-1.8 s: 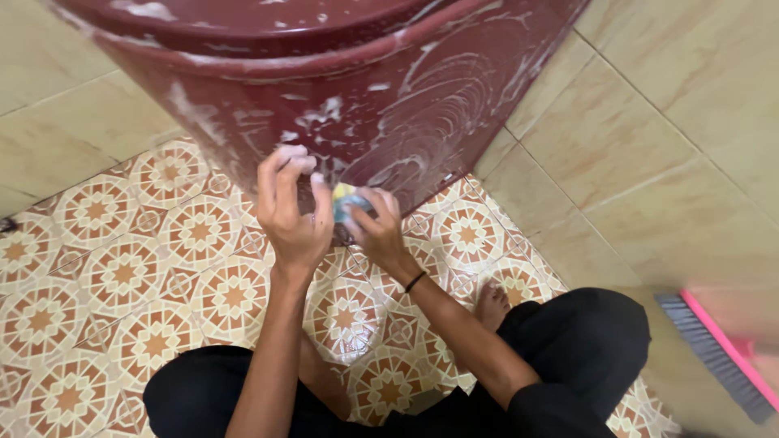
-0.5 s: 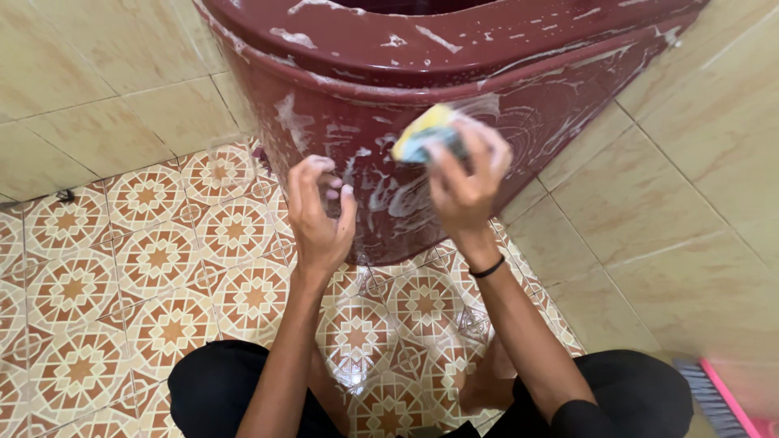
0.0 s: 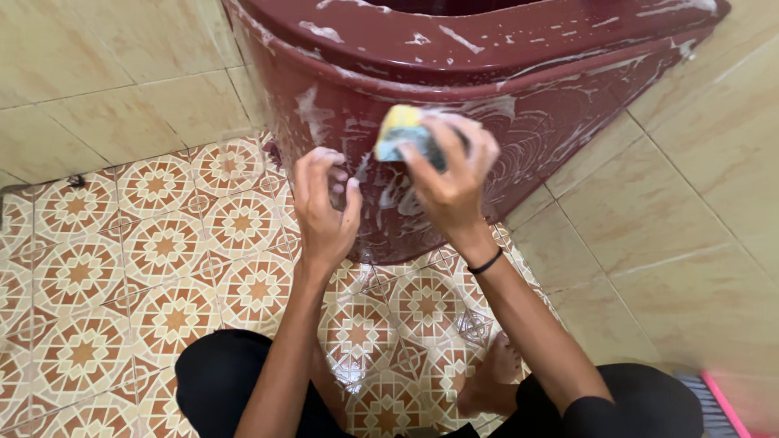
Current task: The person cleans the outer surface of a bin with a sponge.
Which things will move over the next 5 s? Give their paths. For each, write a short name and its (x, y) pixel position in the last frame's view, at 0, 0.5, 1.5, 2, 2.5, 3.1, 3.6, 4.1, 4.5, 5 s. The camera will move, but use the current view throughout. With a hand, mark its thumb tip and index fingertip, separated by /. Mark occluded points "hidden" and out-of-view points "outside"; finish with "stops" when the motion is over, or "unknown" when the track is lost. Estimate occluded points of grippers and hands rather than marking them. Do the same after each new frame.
yellow and green sponge: (407, 135) (382, 117) (416, 158) (459, 149) (488, 213) (506, 203) (543, 169) (503, 210) (468, 221) (471, 214)
left hand: (349, 181)/(342, 158) (340, 175)/(340, 165) (309, 168)/(309, 159) (352, 178)/(353, 167) (417, 218)/(418, 203) (438, 208)/(443, 196) (445, 204)/(450, 193) (449, 208)/(455, 193) (455, 207)/(462, 193) (430, 211)/(432, 197)
right hand: (410, 153)/(405, 148) (383, 141)/(380, 130) (416, 171)/(416, 170) (459, 164)/(463, 158) (497, 213)/(501, 209) (516, 200)/(517, 196) (544, 171)/(554, 168) (508, 206)/(507, 206) (472, 218)/(476, 218) (470, 214)/(479, 209)

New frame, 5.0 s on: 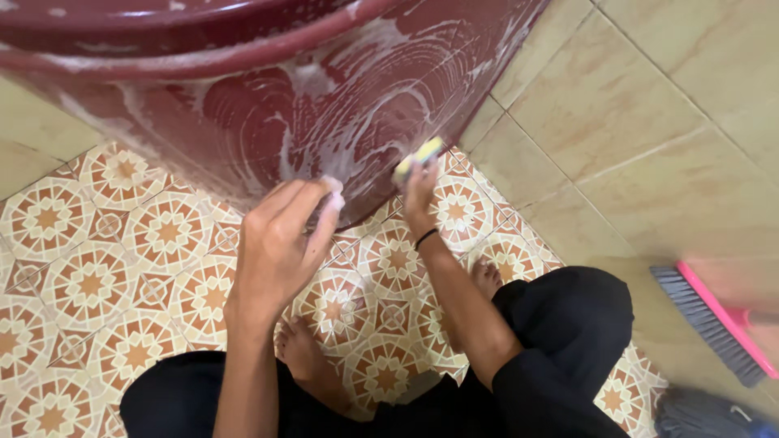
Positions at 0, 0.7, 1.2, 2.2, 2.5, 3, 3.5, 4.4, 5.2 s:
yellow and green sponge: (417, 159) (379, 145) (395, 186) (346, 217) (334, 203) (317, 208) (332, 208) (296, 204) (304, 206)
left hand: (336, 202)/(332, 184) (301, 240)/(296, 220) (294, 235)/(289, 219) (281, 238)/(273, 221) (265, 237)/(255, 218) (315, 228)/(311, 215) (338, 233)/(328, 216) (281, 201)/(274, 207) (284, 209)/(268, 201)
right hand: (416, 161)/(425, 151) (370, 168)/(386, 147) (391, 192)/(398, 185) (345, 225)/(357, 210) (331, 216)/(345, 199) (327, 219)/(321, 211) (347, 229)/(346, 214) (315, 228)/(320, 210) (321, 222)/(325, 196)

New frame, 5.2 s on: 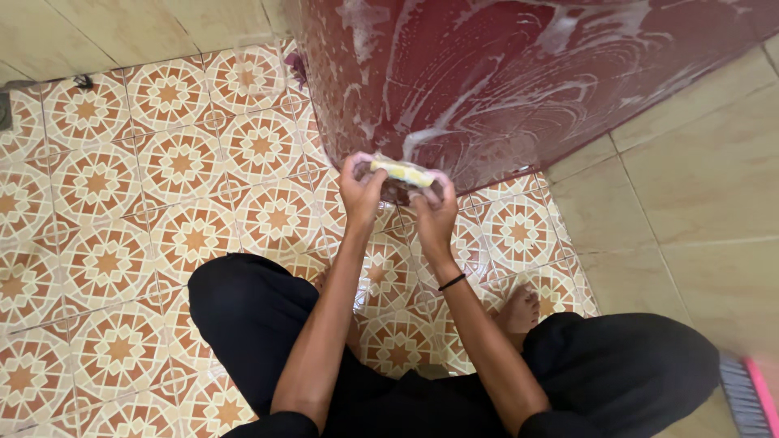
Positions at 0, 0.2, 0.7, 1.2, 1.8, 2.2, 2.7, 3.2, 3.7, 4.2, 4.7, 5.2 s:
yellow and green sponge: (403, 174) (409, 163) (436, 127) (434, 29) (417, 15) outside (349, 12) (358, 98) (403, 70) (449, 117) (466, 126) (451, 122)
left hand: (383, 170)/(372, 157) (390, 163)/(376, 152) (412, 136)/(385, 122) (423, 72)/(401, 45) (417, 58)/(397, 23) (358, 35)/outside (355, 55)/(324, 8) (367, 122)/(338, 92) (404, 97)/(366, 61) (439, 138)/(419, 109) (449, 157)/(433, 129) (427, 138)/(426, 107)
right hand: (414, 194)/(427, 172) (425, 186)/(441, 162) (452, 162)/(490, 129) (447, 107)/(482, 44) (431, 109)/(447, 49) (379, 75)/(373, 11) (373, 85)/(370, 28) (376, 146)/(373, 110) (413, 134)/(426, 87) (450, 162)/(477, 125) (467, 167)/(495, 133) (465, 162)/(477, 126)

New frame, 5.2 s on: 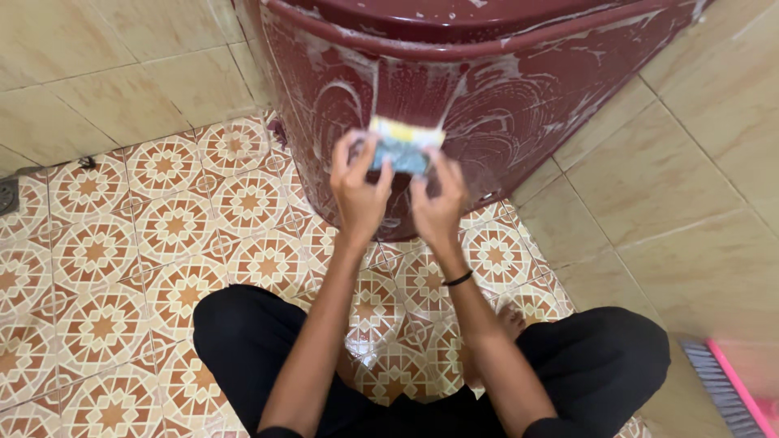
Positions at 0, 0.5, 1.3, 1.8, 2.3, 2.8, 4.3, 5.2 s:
yellow and green sponge: (404, 144) (393, 193) (447, 137) (447, 150) (501, 94) (469, 168) (508, 149) (536, 134)
left hand: (387, 159)/(381, 134) (380, 204)/(367, 184) (427, 167)/(429, 129) (434, 190)/(425, 152) (466, 158)/(476, 114) (453, 218)/(451, 182) (471, 214)/(483, 193) (471, 250)/(477, 233)
right hand: (422, 176)/(426, 145) (406, 211)/(412, 187) (462, 162)/(472, 134) (457, 173)/(467, 149) (509, 129)/(524, 97) (475, 171)/(491, 165) (505, 153)/(529, 144) (541, 131)/(557, 127)

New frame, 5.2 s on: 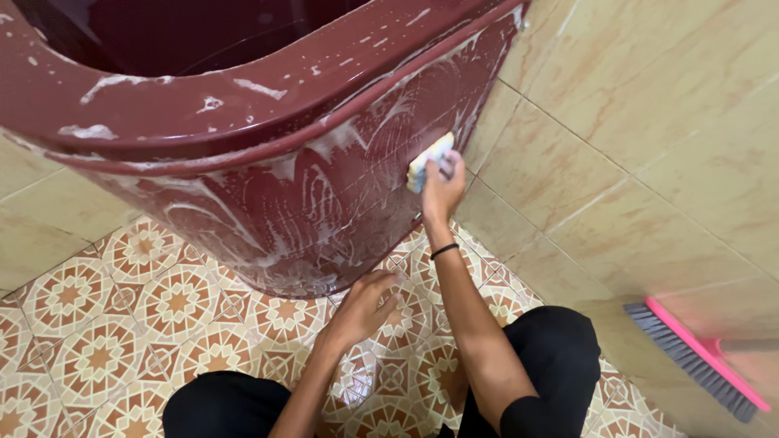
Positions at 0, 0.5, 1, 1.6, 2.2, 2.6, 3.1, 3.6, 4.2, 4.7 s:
yellow and green sponge: (430, 162) (458, 77) (464, 82) (508, 45) (486, 50) (508, 27) (459, 63) (264, 174) (103, 163) (169, 185)
left hand: (398, 297)/(400, 276) (399, 296)/(402, 275) (403, 294)/(405, 273) (410, 284)/(415, 266) (414, 284)/(418, 265) (405, 296)/(407, 278) (391, 310)/(395, 287) (275, 279)/(268, 255) (225, 274)/(197, 256) (204, 274)/(177, 264)
right hand: (432, 159)/(447, 150) (457, 86)/(477, 73) (464, 93)/(486, 77) (508, 51)/(532, 33) (485, 64)/(504, 32) (504, 43)/(530, 5) (448, 84)/(468, 46) (268, 210)/(254, 190) (128, 212)/(101, 196) (191, 222)/(172, 208)

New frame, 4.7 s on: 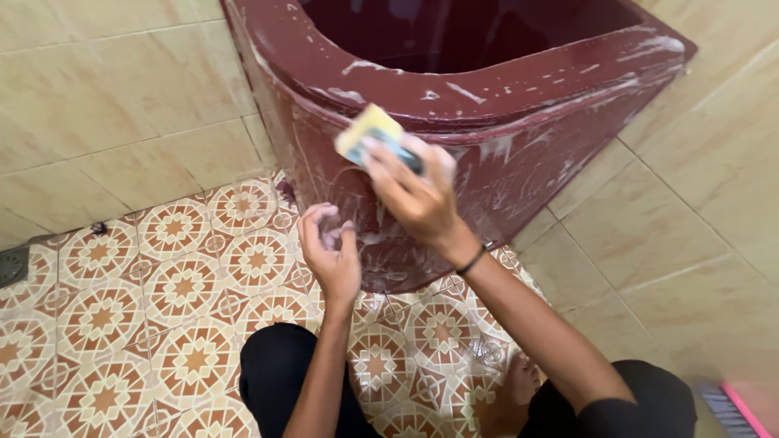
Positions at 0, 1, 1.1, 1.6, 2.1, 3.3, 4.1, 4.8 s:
yellow and green sponge: (374, 139) (521, 173) (519, 164) (608, 134) (631, 117) (621, 125) (598, 127) (577, 160)
left hand: (349, 223)/(335, 208) (382, 225)/(377, 214) (389, 225)/(386, 215) (438, 236)/(432, 215) (448, 236)/(445, 204) (449, 241)/(443, 205) stops
right hand: (375, 173)/(371, 158) (507, 182)/(532, 166) (504, 180)/(527, 165) (607, 140)/(632, 129) (641, 115)/(657, 108) (627, 128)/(651, 114) (591, 142)/(614, 119) (590, 163)/(598, 153)

